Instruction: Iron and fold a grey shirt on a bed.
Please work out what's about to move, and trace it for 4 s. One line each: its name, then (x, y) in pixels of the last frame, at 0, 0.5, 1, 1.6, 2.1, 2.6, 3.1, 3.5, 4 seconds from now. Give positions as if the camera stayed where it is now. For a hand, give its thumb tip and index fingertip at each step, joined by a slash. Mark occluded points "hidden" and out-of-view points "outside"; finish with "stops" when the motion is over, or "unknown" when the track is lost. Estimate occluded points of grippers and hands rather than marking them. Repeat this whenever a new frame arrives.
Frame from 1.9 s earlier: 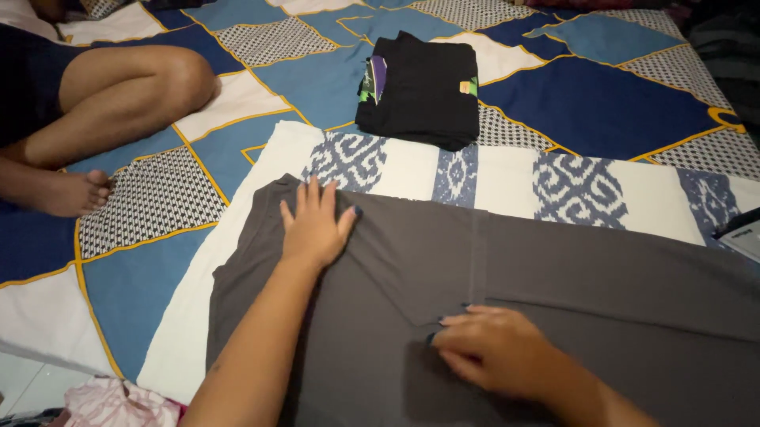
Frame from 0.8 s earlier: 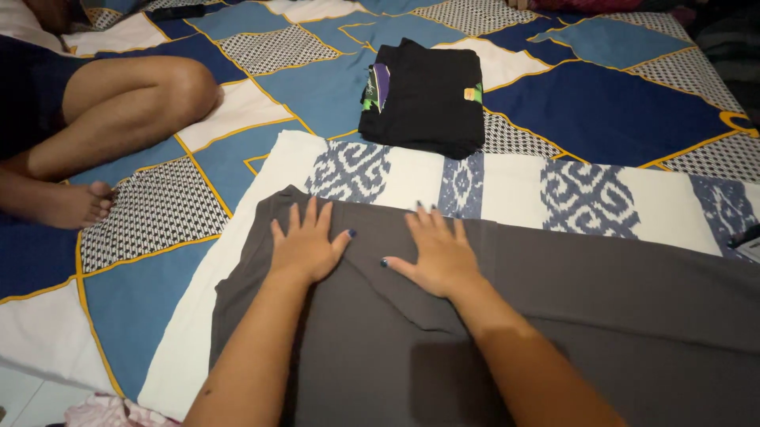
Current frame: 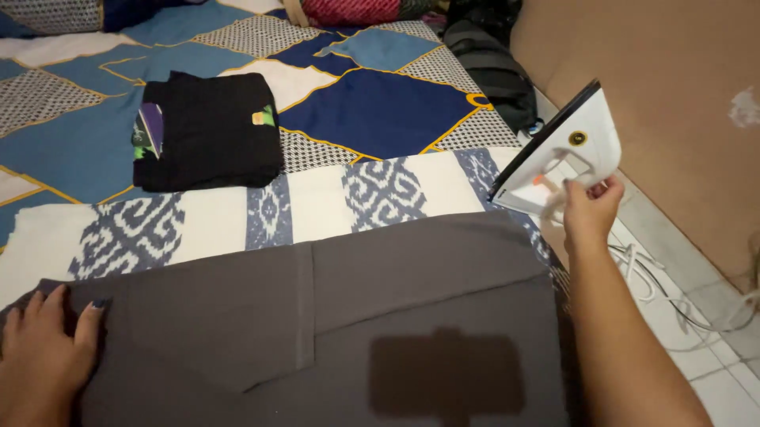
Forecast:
white clothes iron: (563, 160) (411, 216) (187, 299) (152, 281) (240, 342) (264, 343) (329, 334) (319, 336) (292, 333)
left hand: (96, 306)/(54, 289) (104, 308)/(74, 284) (90, 311)/(76, 284) (43, 321)/(17, 292) (62, 313)/(42, 286) (102, 308)/(87, 287) stops

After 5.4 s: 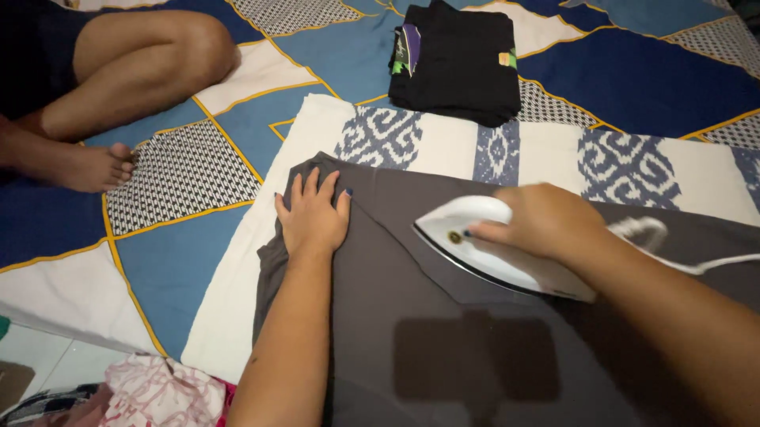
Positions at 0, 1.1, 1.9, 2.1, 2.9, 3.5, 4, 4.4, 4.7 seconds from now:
grey T-shirt: (511, 314) (511, 314) (511, 314) (511, 314) (511, 314) (544, 320) (573, 322) (562, 304) (551, 310)
white clothes iron: (501, 251) (636, 241) (563, 353) (703, 411) outside outside stops
left hand: (346, 195)/(333, 173) (336, 197)/(327, 174) (327, 196)/(320, 171) (320, 197)/(315, 173) (320, 209)/(311, 186) (314, 177)/(275, 170) (318, 143)/(311, 140) (328, 124)/(313, 120) (301, 153)/(281, 187)
right hand: (472, 232)/(501, 223) (579, 194)/(626, 194) (496, 318)/(520, 301) (599, 358)/(617, 335) outside outside outside outside outside

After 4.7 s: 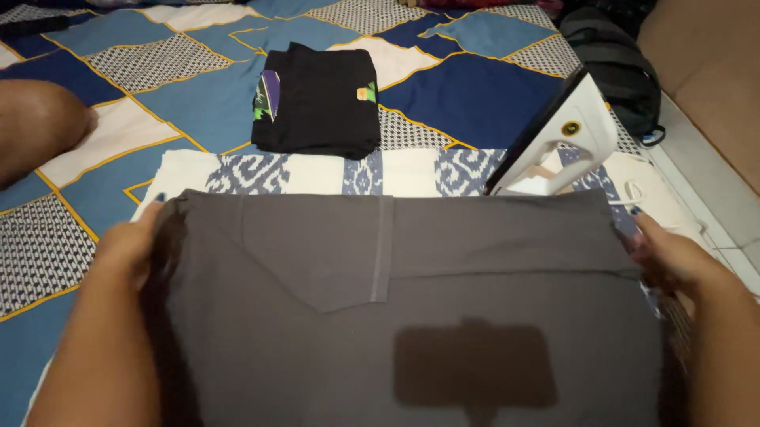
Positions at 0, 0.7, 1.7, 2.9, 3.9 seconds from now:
grey T-shirt: (392, 308) (391, 316) (375, 322) (381, 263) (383, 270)
left hand: (158, 203)/(147, 240) (137, 377)/(125, 389) (34, 359)/(86, 356) (151, 250)/(131, 233) (130, 286)/(124, 297)
right hand: (636, 220)/(627, 249) (644, 352)/(674, 354) (701, 314)/(692, 307) (607, 244)/(619, 253) (618, 289)/(643, 292)

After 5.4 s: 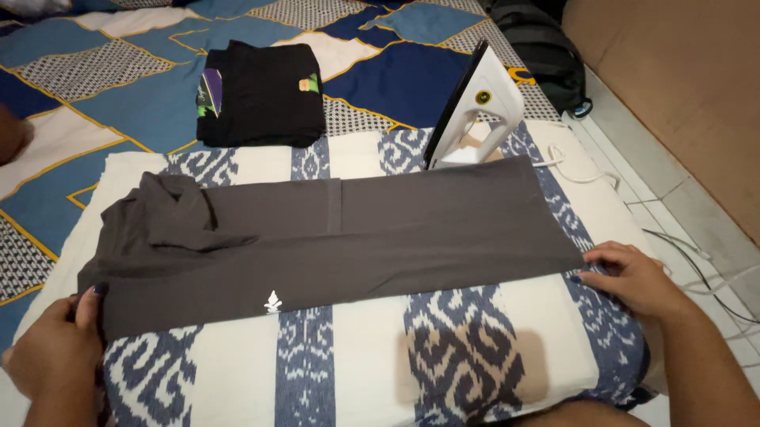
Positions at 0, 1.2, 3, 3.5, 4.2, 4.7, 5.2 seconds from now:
white clothes iron: (476, 111) (476, 111) (476, 111) (452, 164) (409, 254) (382, 261) (370, 270)
left hand: (88, 300)/(72, 313) (106, 279)/(88, 289) (270, 294)/(249, 257) (159, 309)/(129, 281) (293, 283)/(279, 250) (269, 279)/(264, 250) (260, 283)/(258, 253)
right hand: (581, 276)/(583, 267) (529, 217)/(543, 217) (497, 241)/(520, 210) unknown

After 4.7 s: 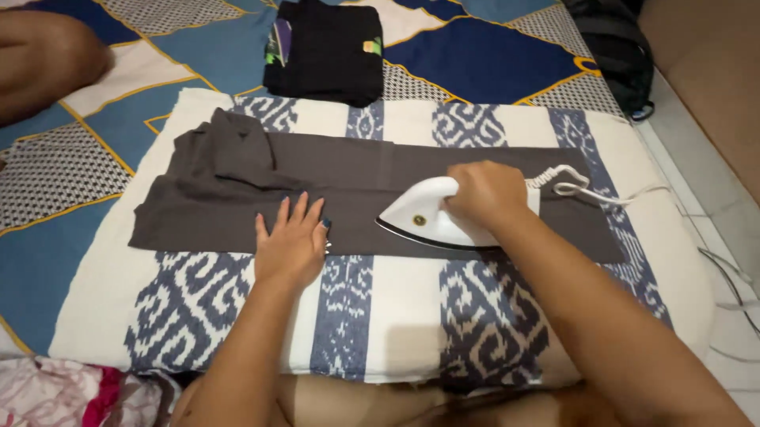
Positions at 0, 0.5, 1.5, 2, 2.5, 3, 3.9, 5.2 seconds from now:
white clothes iron: (451, 216) (437, 220) (406, 224) (537, 213) (536, 207) (555, 200) (652, 224) (578, 209)
left hand: (321, 228)/(317, 201) (311, 231)/(310, 203) (298, 229)/(295, 199) (297, 232)/(293, 201) (291, 232)/(289, 203) stops
right hand: (446, 209)/(453, 195) (425, 211)/(433, 195) (400, 207)/(407, 191) (532, 203)/(541, 190) (525, 199)/(537, 188) (536, 189)/(549, 177) (637, 215)/(640, 205) (564, 194)/(571, 185)

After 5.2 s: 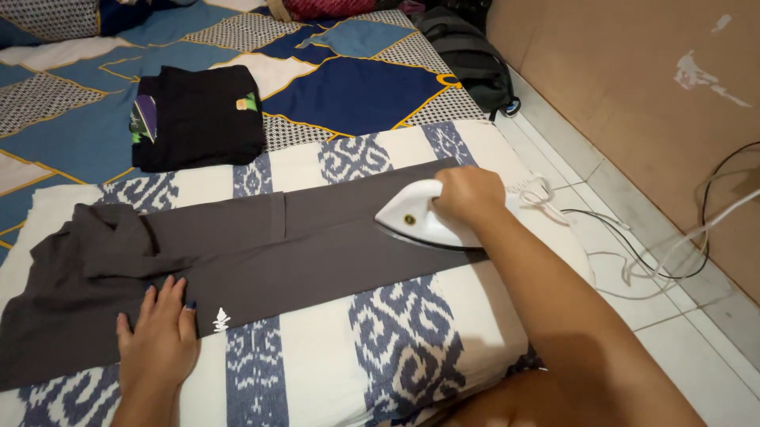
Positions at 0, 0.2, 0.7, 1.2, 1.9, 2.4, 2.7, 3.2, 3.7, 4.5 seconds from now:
white clothes iron: (437, 217) (424, 220) (406, 243) (470, 244) (475, 238) (487, 243) (422, 252) (289, 246) (236, 277) (114, 305)
left hand: (187, 310)/(178, 281) (188, 308)/(179, 281) (215, 305)/(180, 274) (153, 333)/(148, 296) (146, 331)/(132, 298) (145, 328)/(128, 298) (121, 327)/(96, 308) (72, 343)/(53, 332) (44, 333)/(17, 332) outside
right hand: (437, 203)/(442, 193) (421, 211)/(424, 199) (402, 227)/(406, 214) (471, 234)/(474, 218) (474, 233)/(478, 218) (488, 235)/(489, 219) (422, 242)/(424, 224) (274, 231)/(285, 217) (223, 278)/(231, 255) (96, 297)/(105, 279)

